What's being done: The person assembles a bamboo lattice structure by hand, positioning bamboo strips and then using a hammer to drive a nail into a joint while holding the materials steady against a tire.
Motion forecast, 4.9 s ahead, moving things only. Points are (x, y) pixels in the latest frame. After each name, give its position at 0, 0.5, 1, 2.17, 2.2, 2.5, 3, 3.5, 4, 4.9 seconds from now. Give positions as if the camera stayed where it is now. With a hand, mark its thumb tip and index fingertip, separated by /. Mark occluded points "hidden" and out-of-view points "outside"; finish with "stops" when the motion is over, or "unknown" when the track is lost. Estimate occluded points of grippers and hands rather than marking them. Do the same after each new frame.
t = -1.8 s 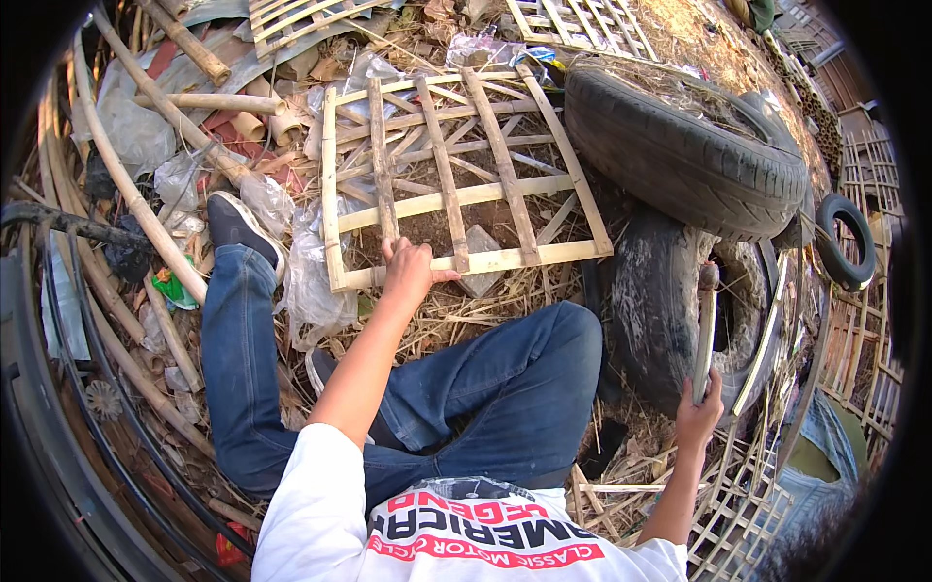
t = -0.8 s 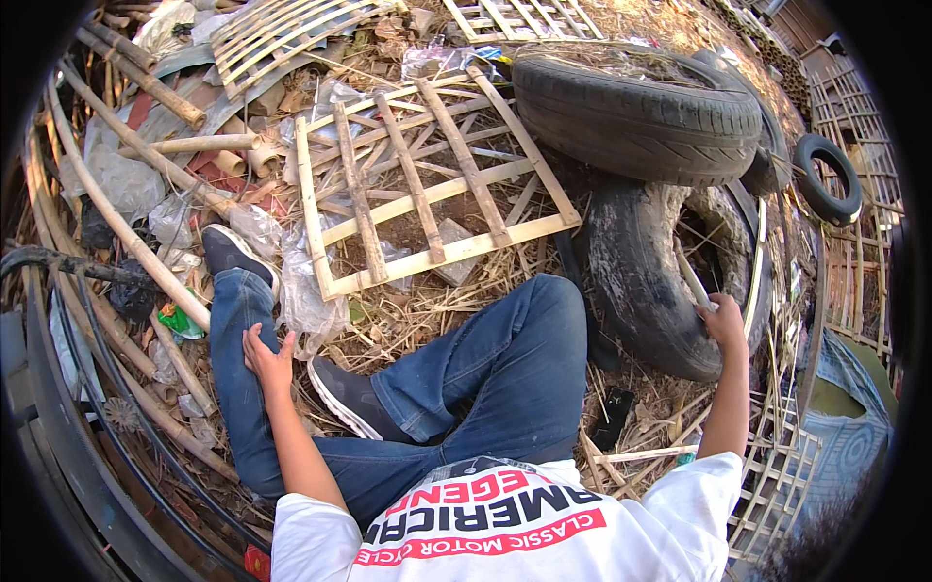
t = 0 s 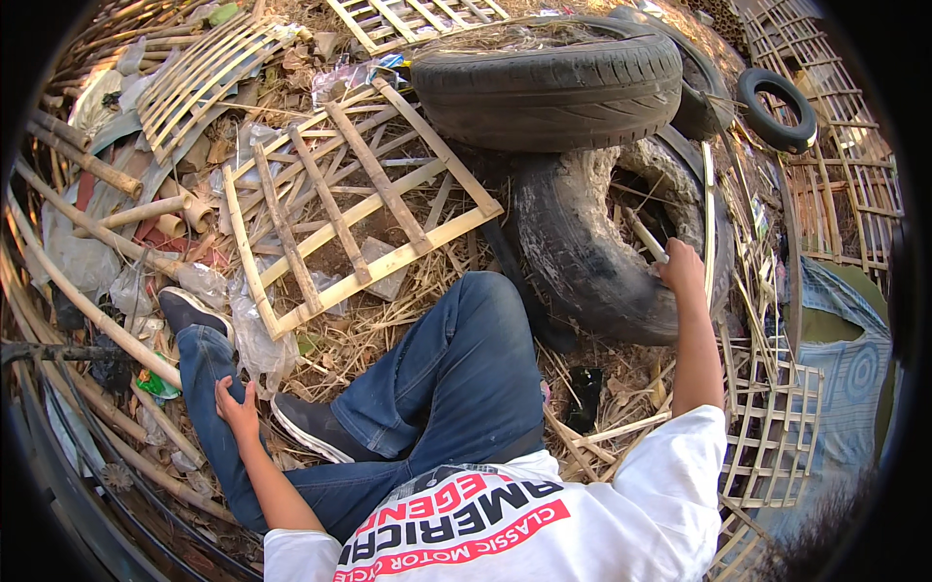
short flat bamboo strip: hidden hidden hidden hidden hidden hidden (666, 191) (315, 301) (301, 298) (299, 301)
left hand: (249, 384)/(229, 379) (244, 395)/(226, 389) (240, 397)/(223, 389) (226, 429)/(201, 424) (227, 429)/(201, 425) (228, 430)/(202, 428) (231, 427)/(205, 423) (309, 352)/(309, 346) (297, 342)/(305, 342) (299, 341)/(296, 341)
right hand: (661, 264)/(672, 253) (668, 257)/(677, 247) (674, 247)/(685, 236) (635, 250)/(640, 245) (635, 249)/(641, 245) (639, 249)/(647, 243) (668, 184)/(681, 172) (315, 292)/(317, 291) (300, 290)/(312, 264) (298, 293)/(308, 272)

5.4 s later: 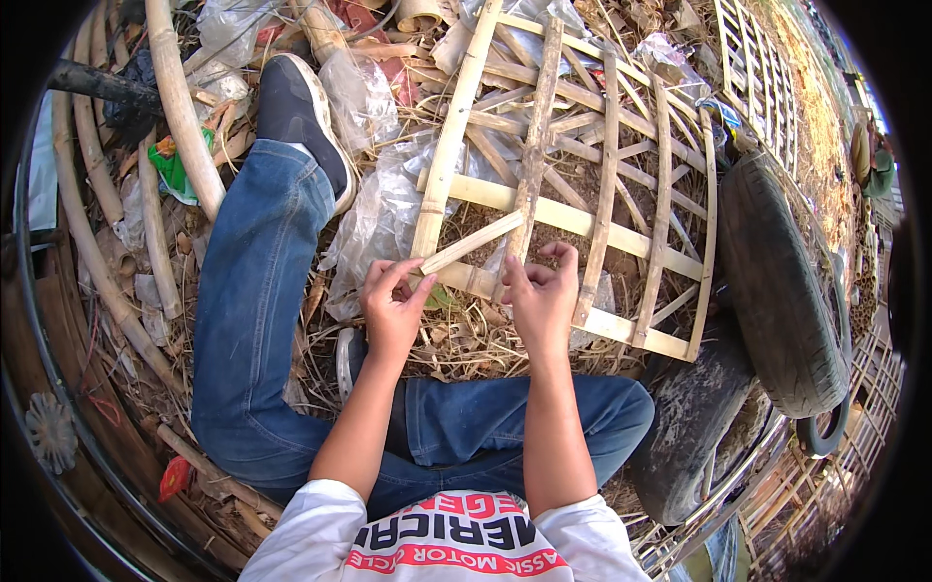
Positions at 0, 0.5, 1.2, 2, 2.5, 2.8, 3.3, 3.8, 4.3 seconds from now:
short flat bamboo strip: (473, 242) (461, 240) (449, 238) (471, 232) (476, 244) (486, 380) (440, 302) (440, 313) (458, 319)
left hand: (430, 278)/(421, 260) (417, 277)/(411, 260) (411, 274)/(403, 257) (418, 282)/(409, 250) (411, 279)/(416, 243) (403, 275)/(414, 244) (409, 302)/(411, 258) (419, 302)/(411, 258) (411, 305)/(404, 274)
right hand: (510, 258)/(541, 252) (526, 297)/(545, 273) (524, 321)/(535, 292) (505, 330)/(513, 307) (482, 257)/(472, 235) (496, 388)/(487, 372) (444, 315)/(455, 316) (451, 333)/(463, 323) (539, 302)/(521, 304)

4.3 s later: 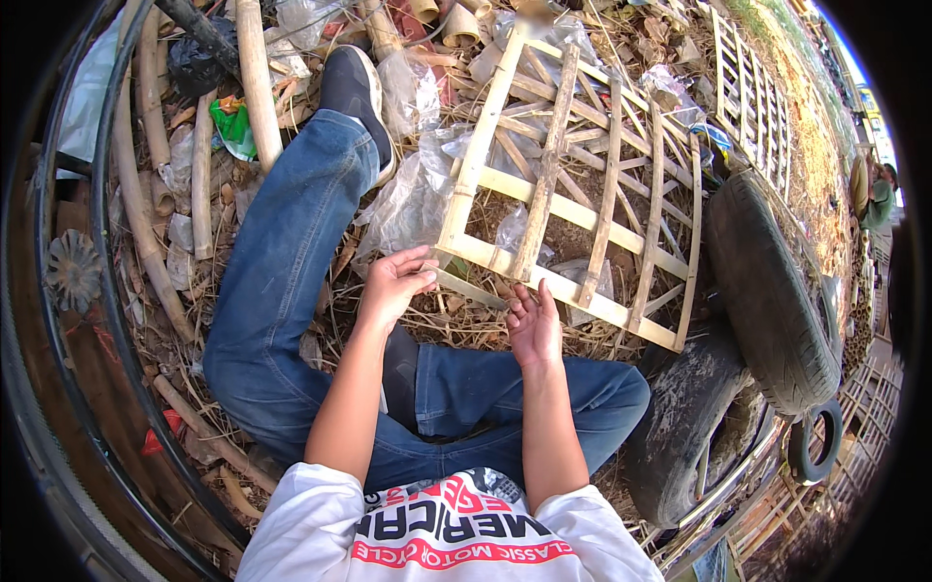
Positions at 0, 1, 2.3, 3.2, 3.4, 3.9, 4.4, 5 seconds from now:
bamboo lattice panel: (588, 192) (586, 181) (582, 181) (579, 180) (580, 182) (583, 181) (593, 181) (599, 172)
short flat bamboo strip: (472, 291) (498, 238) (500, 234) (499, 232) (493, 229) (498, 231) (523, 247) (518, 205)
left hand: (431, 274)/(427, 248) (430, 262)/(435, 254) (436, 255)/(442, 247) (440, 256)/(451, 248) (438, 255)/(448, 247) (444, 263)/(453, 245) (484, 266)/(480, 241) (493, 237)/(485, 210)
right hand: (545, 280)/(528, 284) (564, 299)/(549, 306) (558, 300)/(543, 304) (555, 301)/(541, 305) (554, 299)/(539, 301) (560, 301)/(546, 308) (584, 295)/(569, 303) (617, 286)/(603, 286)

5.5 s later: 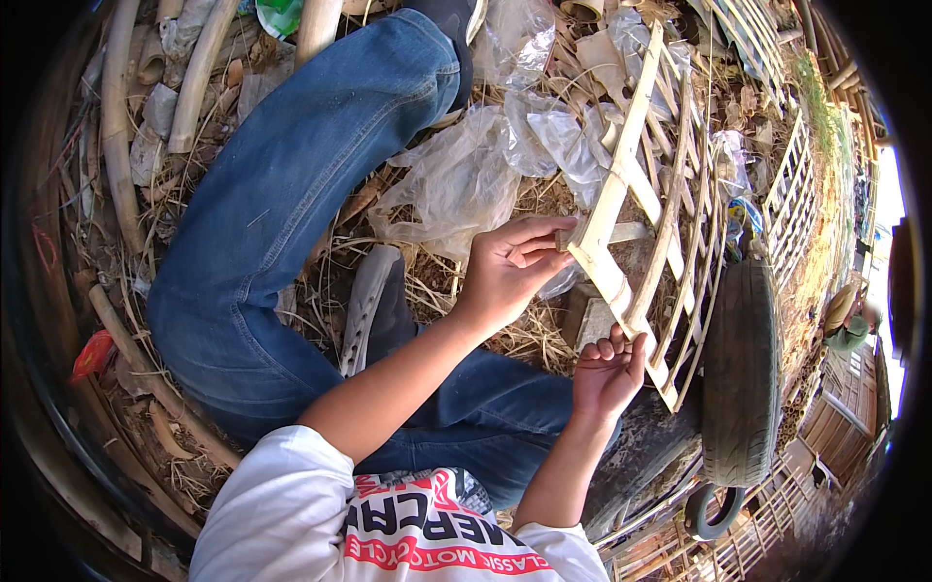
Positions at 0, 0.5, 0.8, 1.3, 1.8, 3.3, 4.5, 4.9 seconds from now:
bamboo lattice panel: (664, 218) (668, 221) (662, 215) (662, 216) (667, 206) (637, 195) (648, 220) (640, 226)
short flat bamboo strip: (612, 234) (617, 251) (608, 242) (570, 239) hidden (542, 230) (537, 227) (534, 219)
left hand: (567, 261)/(574, 221) (573, 271)/(579, 227) (564, 270)/(557, 226) (525, 251)/(512, 223) (515, 246)/(501, 219) (509, 250)/(496, 241) (490, 234)/(486, 228) (489, 233)/(483, 228)
right hand: (647, 339)/(632, 332) (645, 344)/(629, 340) (627, 336)/(609, 326) (560, 305)/(590, 276) (523, 276)/(539, 236) (539, 260)/(559, 216) (536, 236)/(545, 224) (530, 243)/(542, 218)

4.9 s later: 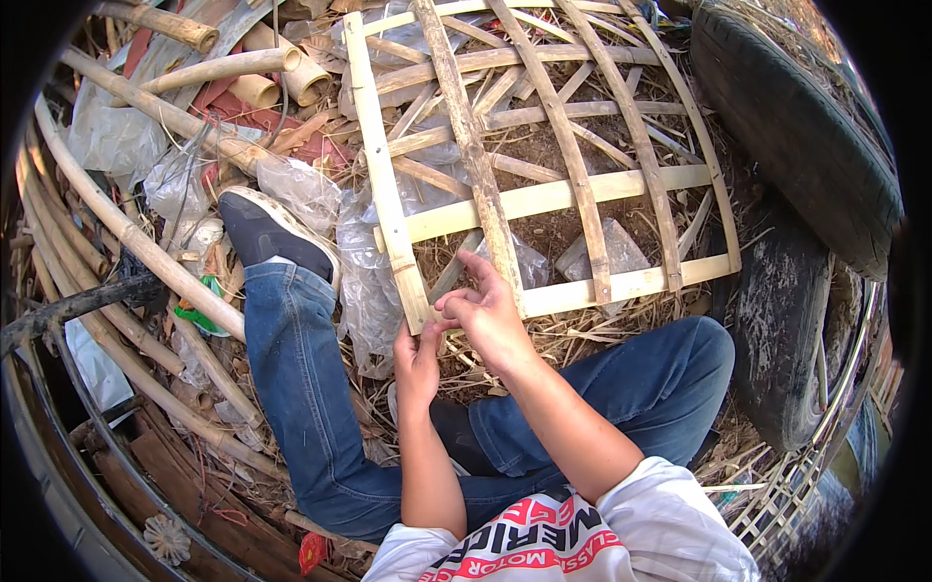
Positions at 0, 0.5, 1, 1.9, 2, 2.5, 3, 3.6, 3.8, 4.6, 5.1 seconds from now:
bamboo lattice panel: (542, 154) (544, 153) (542, 147) (544, 142) (547, 142) (544, 137) (545, 134) (545, 135) (546, 132) stops
left hand: (432, 318)/(436, 310) (431, 318)/(437, 308) (432, 316)/(438, 304) (436, 315)/(441, 303) (438, 314)/(442, 303) (443, 312)/(443, 302) (443, 315)/(437, 304) (448, 321)/(440, 316) (456, 326)/(437, 324) (465, 342)/(432, 331) (458, 343)/(431, 327)
right hand: (449, 306)/(460, 260) (449, 312)/(463, 260) (453, 313)/(466, 260) (452, 308)/(467, 254) (453, 307)/(468, 254) (462, 303)/(479, 250) (469, 296)/(478, 251) (465, 289)/(471, 260) (471, 283)/(460, 254) (468, 269)/(474, 257) (473, 271)/(476, 261)

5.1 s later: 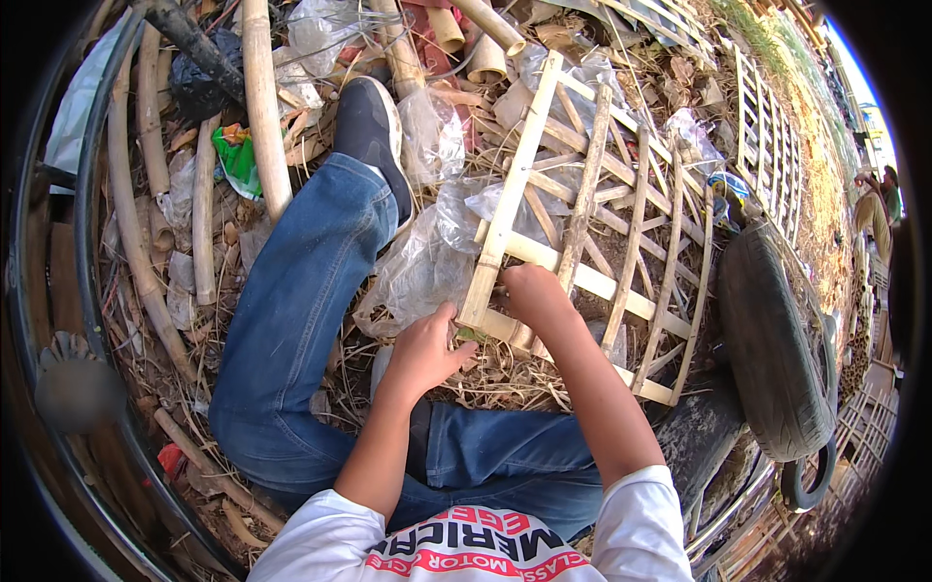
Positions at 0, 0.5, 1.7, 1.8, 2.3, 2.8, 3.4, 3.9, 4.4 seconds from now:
bamboo lattice panel: (606, 233) (599, 235) (610, 242) (611, 243) (605, 253) stops
short flat bamboo strip: hidden hidden (398, 194) (399, 190) (236, 141) (240, 212) hidden hidden hidden
left hand: (469, 345)/(453, 320) (451, 333)/(454, 304) (369, 224)/(355, 222) (367, 227)/(352, 226) (235, 188)/(221, 185) (294, 254)/(279, 225) (329, 281)/(324, 244) (403, 287)/(395, 244) (454, 318)/(461, 269)
right hand: (502, 298)/(508, 292) (483, 311)/(479, 309) (453, 337)/(485, 321) (452, 336)/(484, 320) (482, 431)/(517, 396) (542, 524)/(574, 510) (605, 425)/(614, 416) (603, 496)/(609, 487) (714, 513)/(717, 510)

